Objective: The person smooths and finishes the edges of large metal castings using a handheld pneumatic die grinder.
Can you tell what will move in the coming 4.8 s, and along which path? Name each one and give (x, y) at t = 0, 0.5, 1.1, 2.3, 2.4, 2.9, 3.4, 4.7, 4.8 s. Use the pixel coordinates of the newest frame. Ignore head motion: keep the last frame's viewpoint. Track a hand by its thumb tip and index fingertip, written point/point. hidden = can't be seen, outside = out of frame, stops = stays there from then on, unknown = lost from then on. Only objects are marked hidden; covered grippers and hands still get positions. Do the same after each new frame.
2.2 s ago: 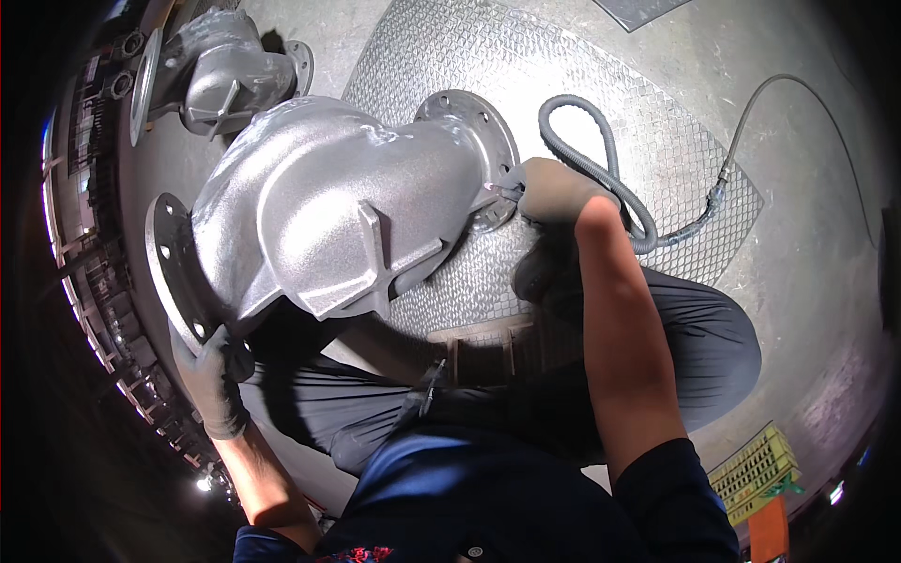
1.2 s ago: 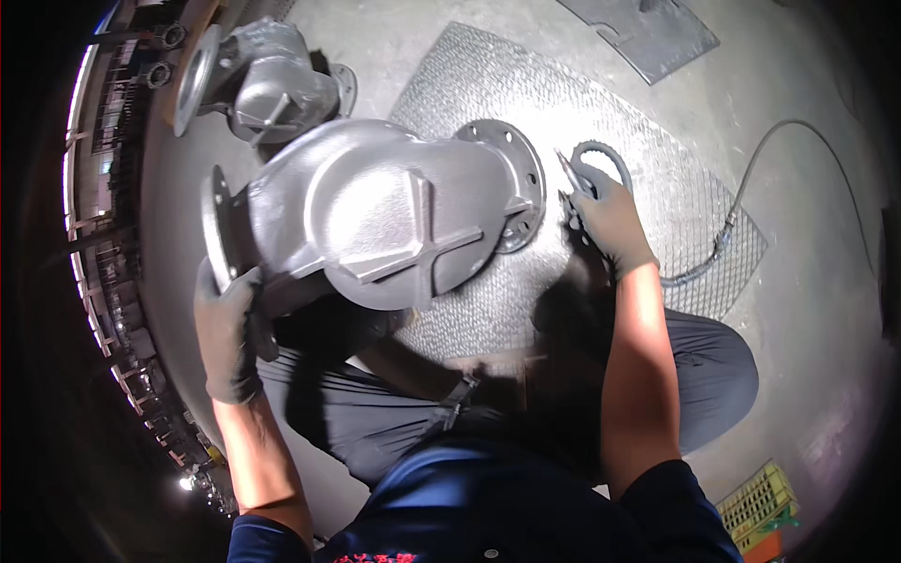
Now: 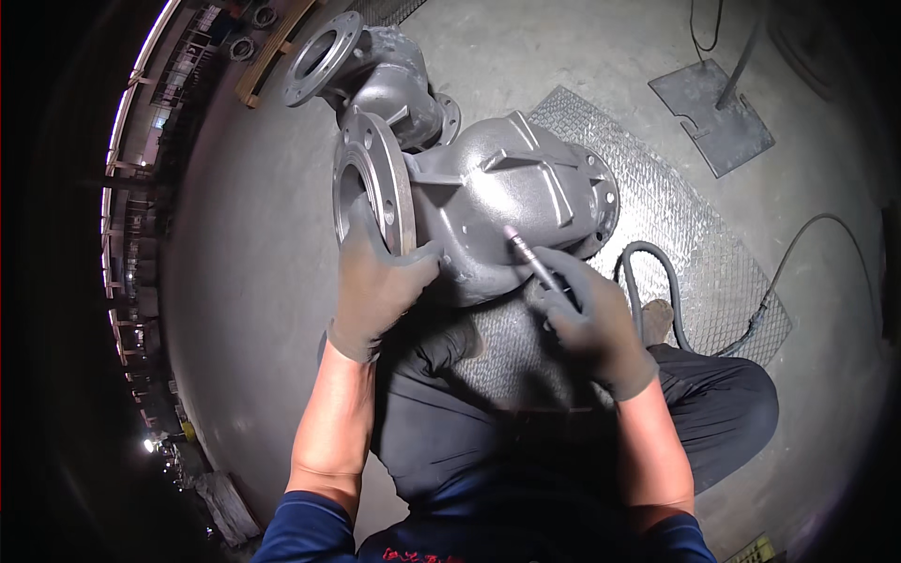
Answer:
large silver flanged valve casting: (486, 211) (459, 201) (446, 204) (500, 175) (499, 175) (491, 181) (493, 182) (483, 180) (478, 182)
pneumatic die grinder with air hose: (543, 273) (497, 247) (492, 174) (610, 231) (608, 233) (589, 244) (585, 239) (608, 217) (601, 229)
left hand: (424, 248)/(393, 191) (446, 254)/(401, 184) (457, 254)/(401, 176) (395, 181)/(369, 137) (389, 182)/(366, 138) (355, 175)/(346, 135) (357, 162)/(343, 127) (342, 175)/(330, 140) (341, 175)/(327, 139)
right hand: (552, 293)/(545, 251) (511, 262)/(492, 231) (529, 178)/(508, 172) (610, 235)/(604, 219) (610, 236)/(603, 223) (584, 254)/(593, 230) (576, 252)/(590, 225) (605, 233)/(600, 204) (600, 240)/(598, 212)

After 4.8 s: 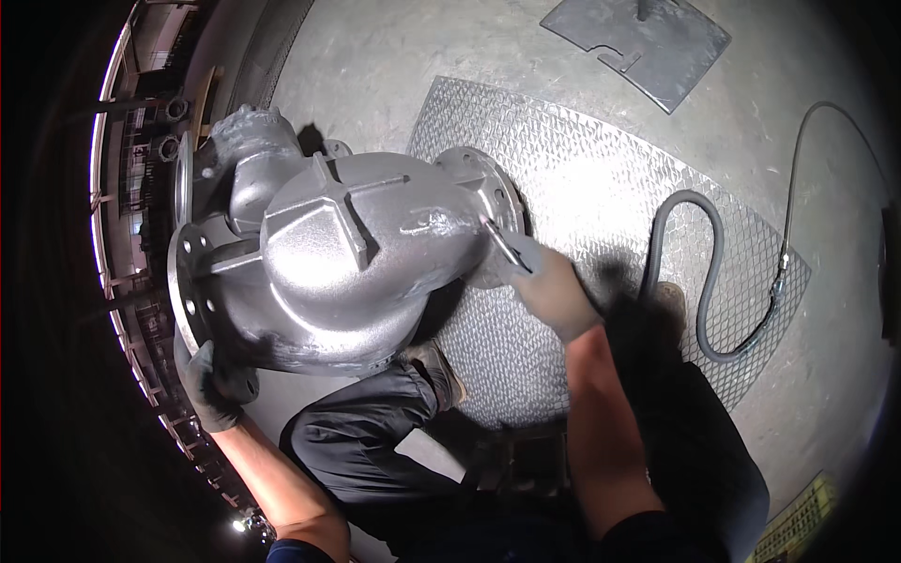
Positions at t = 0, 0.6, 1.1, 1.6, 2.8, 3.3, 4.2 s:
large silver flanged valve casting: (343, 262) (344, 257) (344, 261) (336, 266) (310, 267) (376, 259) (410, 366)
pneumatic die grinder with air hose: (510, 251) (493, 262) (457, 270) (475, 230) (566, 225) (566, 224) (620, 274)
left hand: (200, 346)/(194, 298) (200, 345)/(196, 296) (199, 340)/(198, 294) (214, 337)/(205, 292) (224, 310)/(217, 266) (305, 390)/(264, 347) (314, 439)/(285, 389)
right hand: (510, 266)/(501, 229) (488, 291)/(485, 245) (463, 303)/(458, 254) (488, 250)/(475, 209) (542, 229)/(551, 231) (540, 233)/(538, 240) (599, 285)/(611, 274)

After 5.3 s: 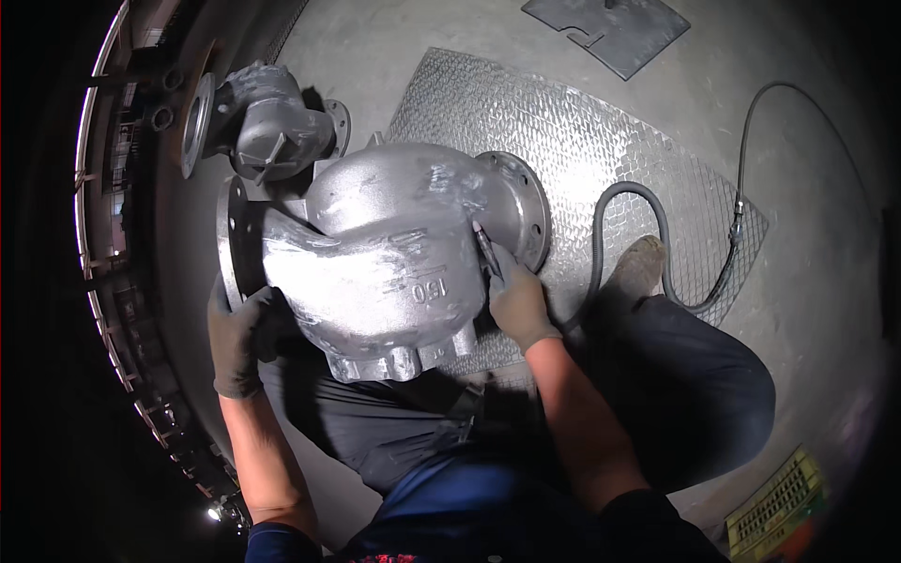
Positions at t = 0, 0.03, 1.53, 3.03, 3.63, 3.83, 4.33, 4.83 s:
large silver flanged valve casting: (387, 253) (390, 254) (386, 257) (338, 272) (324, 286) (319, 290) (324, 287) (343, 278)
pneumatic die grinder with air hose: (490, 256) (492, 259) (489, 288) (412, 265) (380, 258) (391, 285) (401, 284) (468, 316)
left hand: (263, 293)/(255, 268) (263, 293)/(255, 268) (264, 287)/(256, 263) (238, 258)/(258, 251) (242, 240)/(246, 226) (244, 231)/(246, 222) (248, 226)/(244, 211) (235, 226)/(243, 212)
right hand: (498, 279)/(495, 245) (498, 281)/(495, 248) (496, 320)/(490, 275) (448, 304)/(415, 245) (414, 279)/(370, 240) (423, 302)/(382, 265) (426, 302)/(397, 280) (481, 324)/(463, 301)

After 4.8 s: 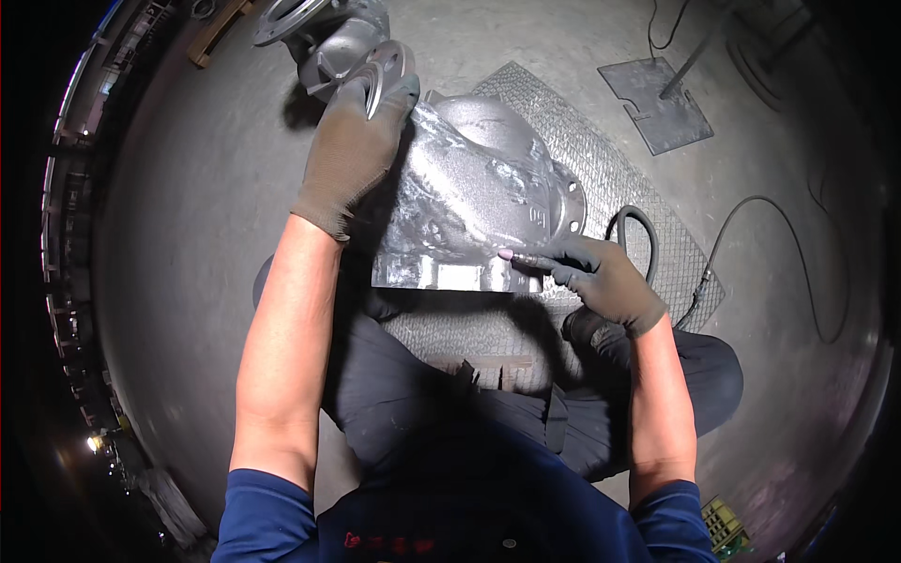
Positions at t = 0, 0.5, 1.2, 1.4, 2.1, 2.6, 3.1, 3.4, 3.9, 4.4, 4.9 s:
large silver flanged valve casting: (467, 186) (453, 188) (448, 188) (446, 194) (468, 193) (465, 192) (469, 194) (463, 192) (451, 189) (428, 196) (431, 196)
pneumatic die grinder with air hose: (543, 263) (542, 257) (468, 273) (540, 285) (522, 286) (533, 281) (535, 284) (523, 283) (575, 265) (557, 233) (548, 241)
left hand: (403, 82)/(382, 84) (408, 81)/(381, 80) (437, 71)/(392, 74) (429, 69)/(390, 74) (384, 80)/(387, 71) (380, 103)/(378, 65) (372, 103)/(383, 65) (362, 106)/(377, 65) (337, 77)/(337, 66) (302, 78)/(305, 75) (309, 85)/(309, 75)
right hand: (554, 272)/(542, 250) (555, 273)/(543, 247) (507, 298)/(494, 272) (549, 307)/(545, 283) (530, 305)/(530, 277) (539, 302)/(536, 275) (531, 305)/(537, 280) (536, 296)/(541, 271) (573, 269)/(571, 256) (567, 241)/(560, 239) (558, 250)/(553, 252)

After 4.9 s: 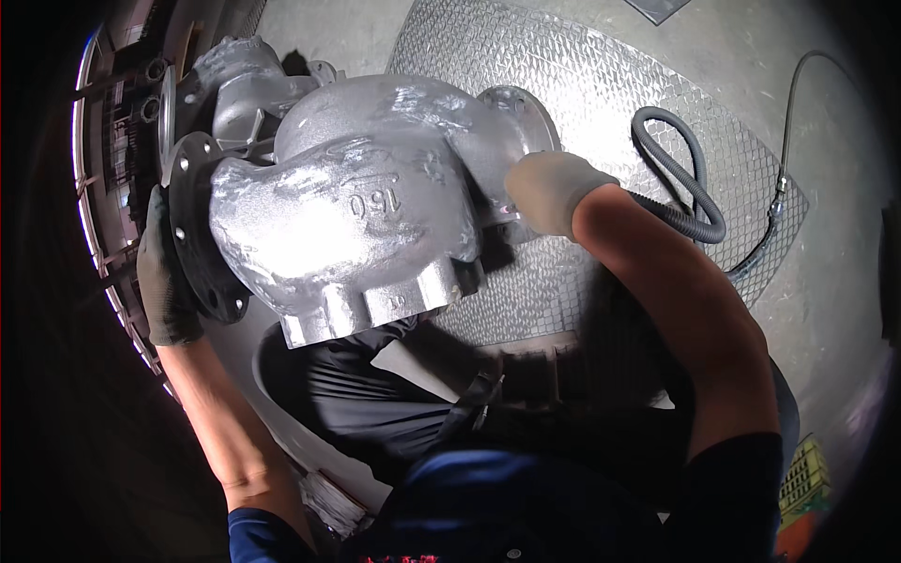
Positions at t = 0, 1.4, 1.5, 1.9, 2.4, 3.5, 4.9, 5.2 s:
pneumatic die grinder with air hose: (524, 194) (490, 266) (493, 262) (497, 249) (507, 237) (547, 196) (517, 219) (505, 214)
left hand: (159, 206)/(171, 184) (163, 206)/(193, 191) (164, 208)/(194, 191) (165, 214)/(198, 199) (161, 214)/(193, 198) (162, 200)/(194, 185) (162, 208)/(188, 192) (160, 208)/(185, 191)
right hand: (540, 203)/(538, 205) (498, 297)/(502, 249) (498, 294)/(502, 244) (500, 283)/(498, 232) (517, 252)/(503, 215) (561, 224)/(535, 188) (544, 212)/(515, 213) (543, 207)/(509, 205)

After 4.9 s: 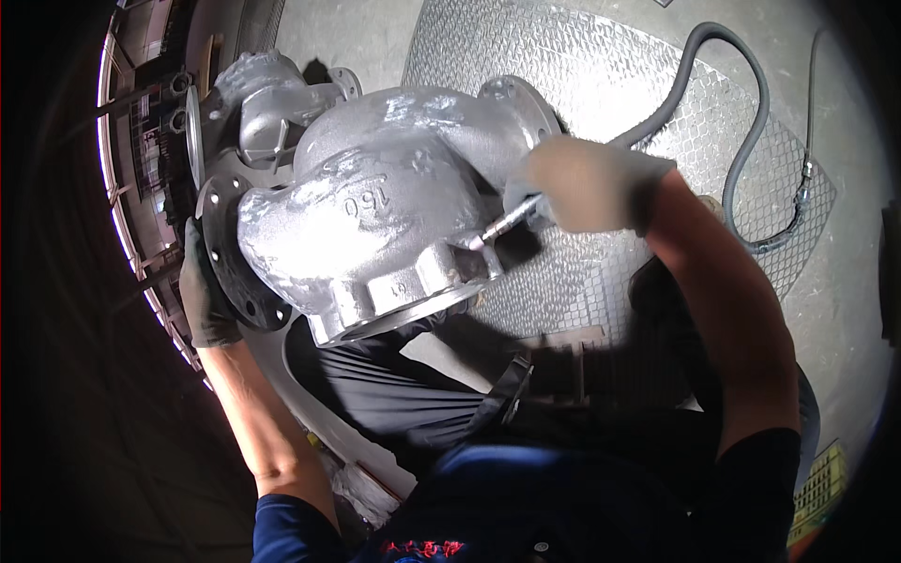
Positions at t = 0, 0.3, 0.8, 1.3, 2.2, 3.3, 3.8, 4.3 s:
large silver flanged valve casting: (369, 211) (369, 210) (377, 209) (379, 207) (379, 206) (375, 205) (372, 210) (337, 218)
pneumatic die grinder with air hose: (517, 215) (503, 212) (525, 254) (510, 294) (531, 256) (521, 272) (538, 270) (552, 180)
left hand: (190, 225)/(213, 208) (189, 226)/(211, 207) (190, 224)/(215, 205) (192, 219)/(220, 199) (200, 188)/(221, 175) (204, 190)/(216, 170) (209, 176)/(230, 171) (237, 225)/(225, 181)
right hand: (543, 208)/(515, 210) (540, 203)/(507, 203) (544, 265)/(527, 248) (516, 327)/(510, 305) (559, 265)/(527, 245) (542, 280)/(538, 272) (554, 280)/(539, 263) (510, 195)/(509, 178)

